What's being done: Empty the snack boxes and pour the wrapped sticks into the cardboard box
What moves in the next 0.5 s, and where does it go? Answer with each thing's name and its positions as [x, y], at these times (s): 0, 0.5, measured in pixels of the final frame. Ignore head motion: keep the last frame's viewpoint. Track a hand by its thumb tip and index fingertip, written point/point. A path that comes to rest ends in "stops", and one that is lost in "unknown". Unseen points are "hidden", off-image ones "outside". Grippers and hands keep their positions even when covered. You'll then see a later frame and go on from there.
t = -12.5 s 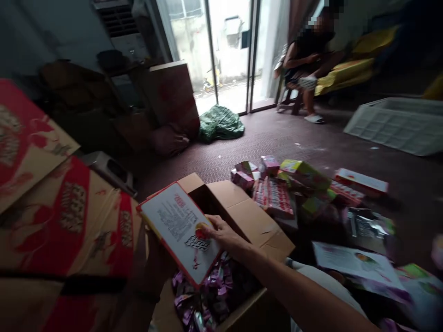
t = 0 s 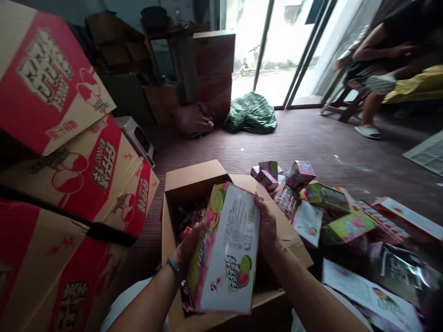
green and pink snack box: [227, 249] [207, 241]
right hand: [256, 197]/[247, 192] [226, 202]/[218, 204]

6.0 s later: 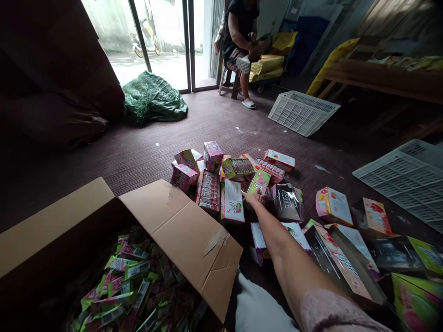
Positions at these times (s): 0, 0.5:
green and pink snack box: [258, 185] [265, 196]
right hand: [242, 191]/[259, 188] [280, 192]/[273, 193]

